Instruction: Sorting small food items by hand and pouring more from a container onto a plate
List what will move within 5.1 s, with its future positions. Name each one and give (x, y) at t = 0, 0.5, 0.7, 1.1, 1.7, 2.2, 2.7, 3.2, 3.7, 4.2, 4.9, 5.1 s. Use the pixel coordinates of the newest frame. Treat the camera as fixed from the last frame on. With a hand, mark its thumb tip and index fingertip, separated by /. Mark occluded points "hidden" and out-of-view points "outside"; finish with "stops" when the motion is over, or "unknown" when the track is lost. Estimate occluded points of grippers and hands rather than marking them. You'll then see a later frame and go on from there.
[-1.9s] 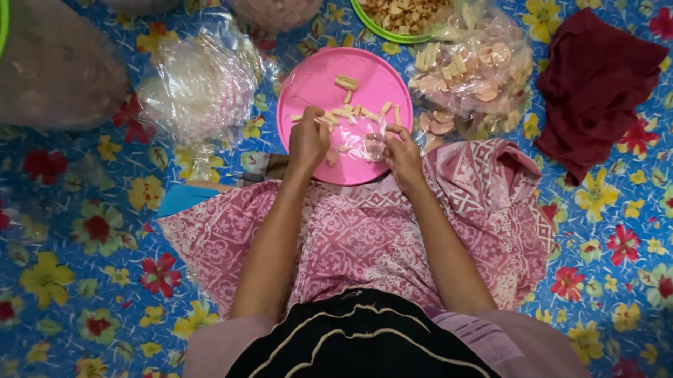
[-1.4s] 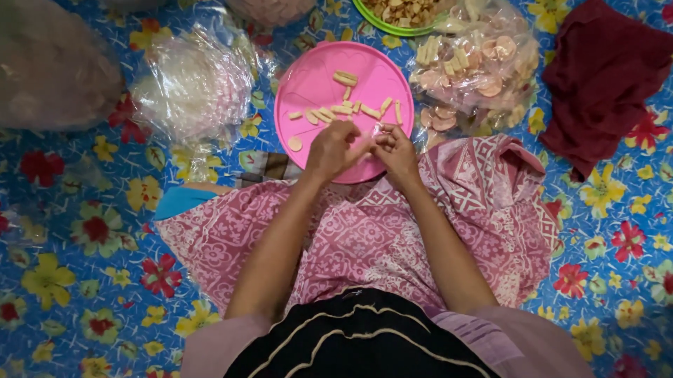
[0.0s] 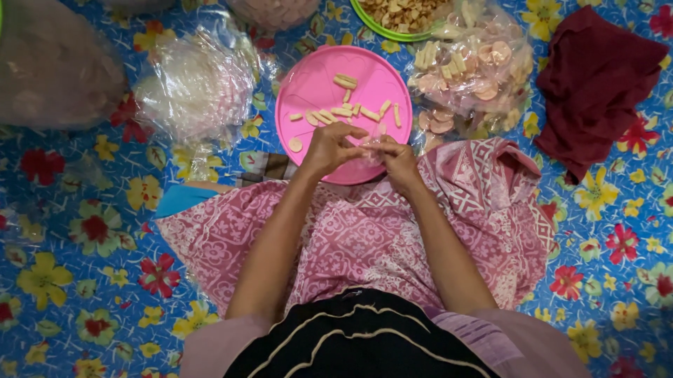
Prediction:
small clear plastic bag: (365, 149) (345, 120) (345, 120) (348, 136) (357, 143) (342, 117) (325, 108) (333, 117) (347, 138) stops
pale snack stick: (369, 113) (368, 113) (366, 115) (367, 132) (361, 137) hidden hidden hidden hidden hidden hidden hidden
bunch of pale snack sticks: (345, 82) (345, 82) (345, 82) (345, 82) (345, 82) (345, 82) (340, 83) (348, 115) (365, 136) (361, 136) hidden hidden
left hand: (364, 157)/(366, 134) (345, 126)/(340, 107) (344, 127)/(342, 110) (345, 136)/(349, 118) (359, 145)/(359, 127) (336, 119)/(335, 104) (320, 107)/(318, 91) (329, 115)/(327, 100) (345, 139)/(349, 122) (353, 150)/(358, 120) (356, 139)/(358, 127) (356, 135)/(357, 124)
right hand: (378, 158)/(368, 145) (375, 119)/(375, 108) (372, 121)/(371, 114) (373, 138)/(370, 127) (371, 145)/(381, 121) (359, 110)/(363, 90) (346, 91)/(345, 77) (354, 120)/(355, 107) (366, 141)/(369, 131) (367, 141)/(376, 125) (356, 149)/(365, 121) (360, 142)/(368, 117)

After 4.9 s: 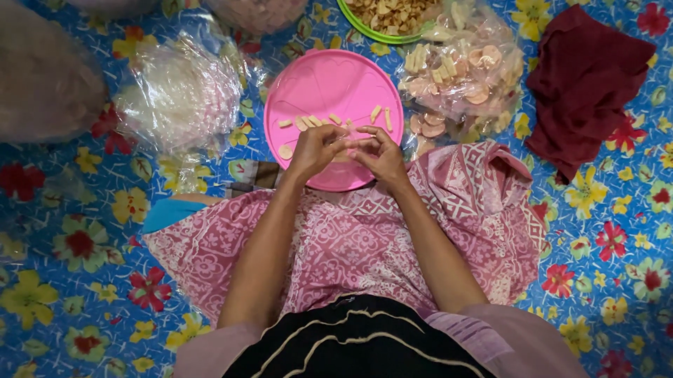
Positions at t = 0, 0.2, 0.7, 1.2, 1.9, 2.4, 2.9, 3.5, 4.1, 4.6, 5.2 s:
small clear plastic bag: (343, 149) (342, 147) (324, 131) (330, 152) (339, 151) (342, 150) (342, 151) (340, 156) (337, 152) (427, 38) hidden
left hand: (349, 145)/(351, 133) (349, 141)/(349, 130) (318, 117)/(314, 110) (336, 141)/(337, 128) (346, 147)/(347, 133) (351, 144)/(353, 131) (348, 134)/(349, 131) (346, 139)/(345, 136) (335, 129)/(339, 135) (323, 112)/(324, 103) (333, 124)/(331, 130)
right hand: (349, 156)/(358, 128) (353, 148)/(361, 123) (358, 158)/(360, 144) (363, 145)/(361, 135) (358, 143)/(355, 136) (351, 151)/(358, 124) (353, 147)/(365, 126) (353, 151)/(353, 147) (354, 152)/(355, 147) (438, 57)/(443, 42) (406, 120)/(409, 109)

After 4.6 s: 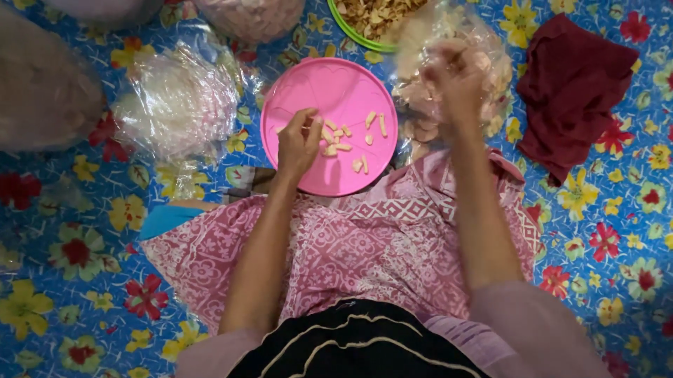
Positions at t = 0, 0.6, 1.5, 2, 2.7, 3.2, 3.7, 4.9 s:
small clear plastic bag: hidden hidden hidden hidden hidden (186, 96) (251, 99) (351, 157)
left hand: (318, 119)/(319, 110) (329, 131)/(327, 136) (149, 111)/(153, 109) (177, 116)/(173, 109) (184, 103)/(172, 103) (182, 91)/(181, 94) (226, 102)/(234, 95) (352, 152)/(352, 145)
right hand: (429, 66)/(433, 51) (400, 126)/(403, 116) (374, 150)/(374, 142) (371, 152)/(372, 143) (370, 151)/(369, 143) (369, 151)/(367, 144) (365, 151)/(363, 141) (360, 153)/(363, 147)

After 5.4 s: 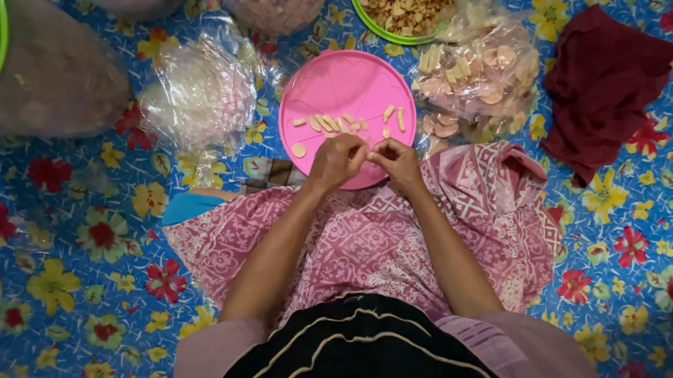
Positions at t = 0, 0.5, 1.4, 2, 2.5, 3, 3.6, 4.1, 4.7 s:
small clear plastic bag: (366, 154) (368, 152) (370, 151) (367, 150) (319, 113) (308, 112) (328, 137) (344, 150) (350, 150)
few pale snack sticks: hidden hidden hidden hidden (357, 141) (343, 132) (357, 141) stops
left hand: (368, 148)/(366, 148) (364, 152)/(355, 156) (360, 156)/(364, 138) (365, 156)/(367, 143) (317, 113)/(309, 103) (307, 110)/(299, 99) (325, 134)/(327, 124) (339, 148)/(342, 137) (349, 151)/(352, 130)
right hand: (363, 156)/(368, 150) (376, 156)/(368, 155) (383, 164)/(371, 153) (377, 162)/(368, 147) (368, 145)/(361, 136) (346, 140)/(348, 132) (356, 148)/(361, 142) stops

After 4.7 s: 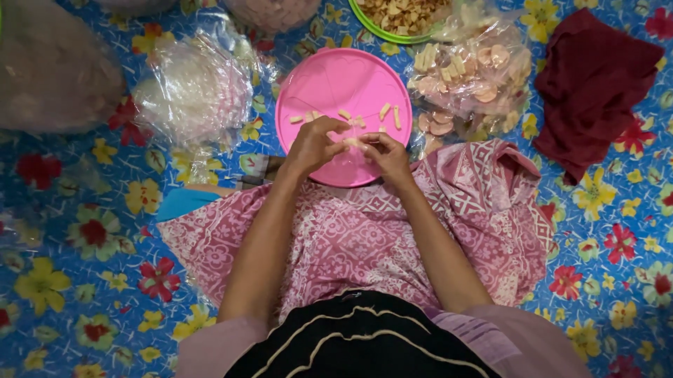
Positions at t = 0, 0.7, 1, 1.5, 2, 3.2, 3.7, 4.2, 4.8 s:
small clear plastic bag: (348, 146) (348, 143) (351, 140) (309, 107) (302, 104) (341, 141) (347, 145) (350, 140) (348, 136)
few pale snack sticks: hidden hidden hidden hidden (324, 127) (360, 139) (356, 141) (354, 137) hidden
left hand: (347, 147)/(350, 126) (342, 146)/(352, 131) (347, 141)/(355, 127) (296, 98)/(294, 86) (293, 96)/(289, 85) (337, 136)/(344, 126) (343, 142)/(352, 125) (342, 140)/(348, 111) (342, 131)/(349, 112)
right hand: (359, 146)/(362, 137) (365, 140)/(368, 136) (364, 137)/(368, 133) (352, 110)/(355, 98) (324, 131)/(331, 128) (365, 139)/(364, 134) (364, 141)/(364, 136) (359, 143)/(367, 125) (360, 141)/(364, 118)

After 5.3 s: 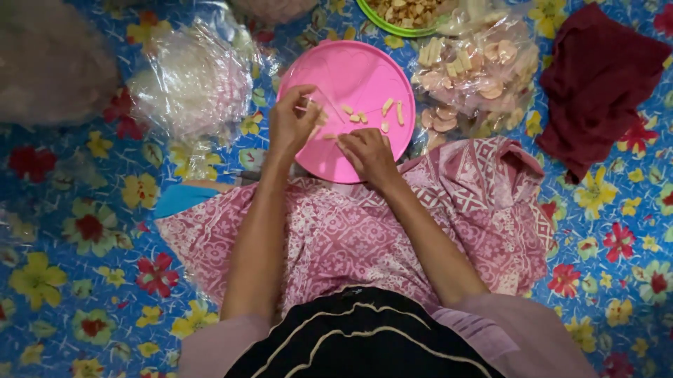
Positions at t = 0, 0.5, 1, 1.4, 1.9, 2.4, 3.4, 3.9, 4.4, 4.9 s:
small clear plastic bag: (321, 116) (329, 125) (337, 135) (343, 140) (343, 144) (343, 144) (344, 144) (340, 141) (397, 91) (498, 58)
pale snack stick: (330, 136) (353, 136) (356, 131) (353, 132) hidden hidden hidden hidden hidden hidden
left hand: (316, 109)/(316, 89) (327, 122)/(330, 103) (334, 131)/(340, 115) (345, 136)/(346, 122) (347, 134)/(345, 125) (348, 144)/(347, 127) (349, 134)/(347, 132) (341, 121)/(340, 128) (319, 93)/(319, 83) (326, 112)/(326, 98)
right hand: (344, 150)/(341, 139) (351, 145)/(351, 130) (364, 132)/(356, 128) (360, 131)/(358, 127) (351, 146)/(352, 135) (351, 144)/(355, 139) (352, 143)/(357, 139) (355, 139)/(359, 140) (421, 94)/(424, 96) (489, 91)/(496, 89)

